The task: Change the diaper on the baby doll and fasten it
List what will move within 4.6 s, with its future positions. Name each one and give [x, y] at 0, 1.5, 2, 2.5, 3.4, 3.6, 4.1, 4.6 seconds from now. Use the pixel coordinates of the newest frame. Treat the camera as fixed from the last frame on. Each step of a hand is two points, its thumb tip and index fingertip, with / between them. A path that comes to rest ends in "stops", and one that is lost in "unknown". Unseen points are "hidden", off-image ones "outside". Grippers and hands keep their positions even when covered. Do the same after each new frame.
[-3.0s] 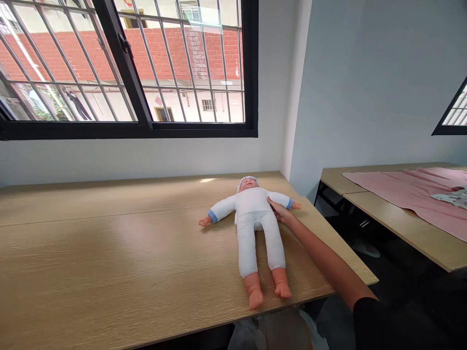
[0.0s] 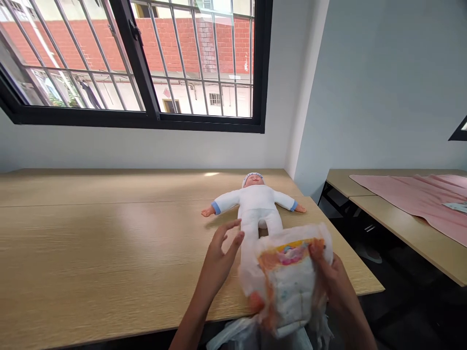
baby doll in white outfit: [258, 206] [255, 206] [253, 200] [255, 188] [255, 186] [255, 189] [258, 202] [257, 203]
white diaper with colorful waistband: [288, 280] hidden [312, 257] [267, 261] [254, 251] [260, 244] [254, 238] [249, 239]
left hand: [245, 234]/[243, 225] [249, 262]/[265, 272] [246, 243]/[258, 249] [245, 183]/[264, 190] [247, 182]/[264, 191] [245, 190]/[263, 200] [255, 250]/[270, 265] [253, 262]/[260, 277]

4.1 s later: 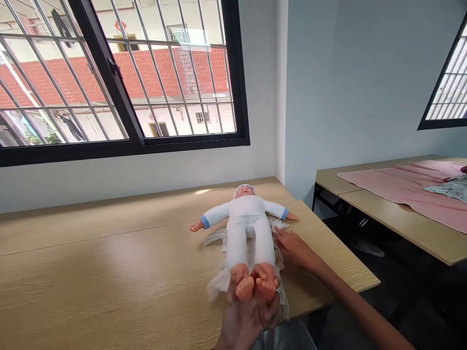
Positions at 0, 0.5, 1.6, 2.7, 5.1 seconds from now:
white diaper with colorful waistband: [250, 253] [247, 254] [257, 249] [248, 261] [254, 231]
left hand: [245, 266]/[260, 279] [244, 279]/[252, 293] [252, 280]/[266, 287] [197, 324]/[236, 294] unknown
right hand: [277, 244]/[270, 236] [289, 223]/[282, 222] [280, 227]/[278, 225] [255, 283]/[264, 286] [272, 220]/[267, 220]

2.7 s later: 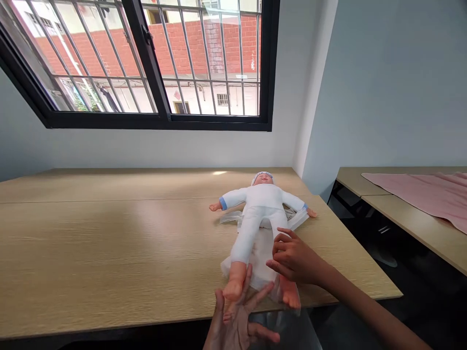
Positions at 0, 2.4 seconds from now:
white diaper with colorful waistband: [263, 243] [269, 217]
right hand: [270, 265]/[277, 269] [290, 208]/[284, 208]

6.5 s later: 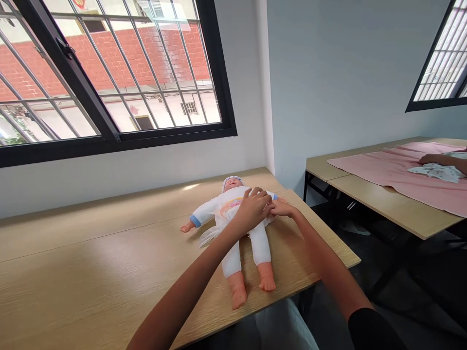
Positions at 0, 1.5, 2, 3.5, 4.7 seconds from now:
left hand: [273, 205]/[272, 207] [257, 208]/[258, 208] [261, 201]/[262, 200] [270, 216]/[262, 210] [273, 221]/[262, 204]

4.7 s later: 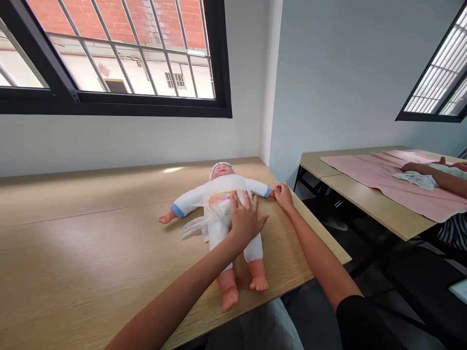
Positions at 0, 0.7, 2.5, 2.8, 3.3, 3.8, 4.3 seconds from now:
right hand: [275, 188]/[275, 188] [275, 187]/[275, 190] [282, 185]/[282, 187] [281, 185]/[281, 188] [255, 180]/[257, 179] [198, 206]/[208, 206] [219, 203]/[217, 192]

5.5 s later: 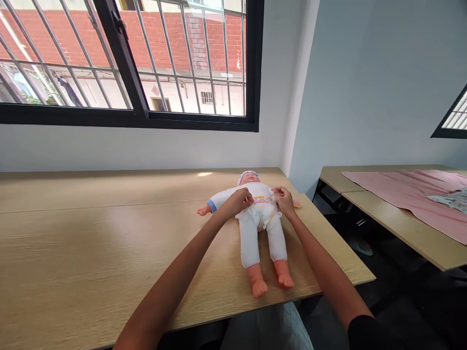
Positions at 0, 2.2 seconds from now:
left hand: [251, 203]/[253, 204] [224, 185]/[216, 191]
right hand: [274, 189]/[273, 190] [293, 197]/[293, 194]

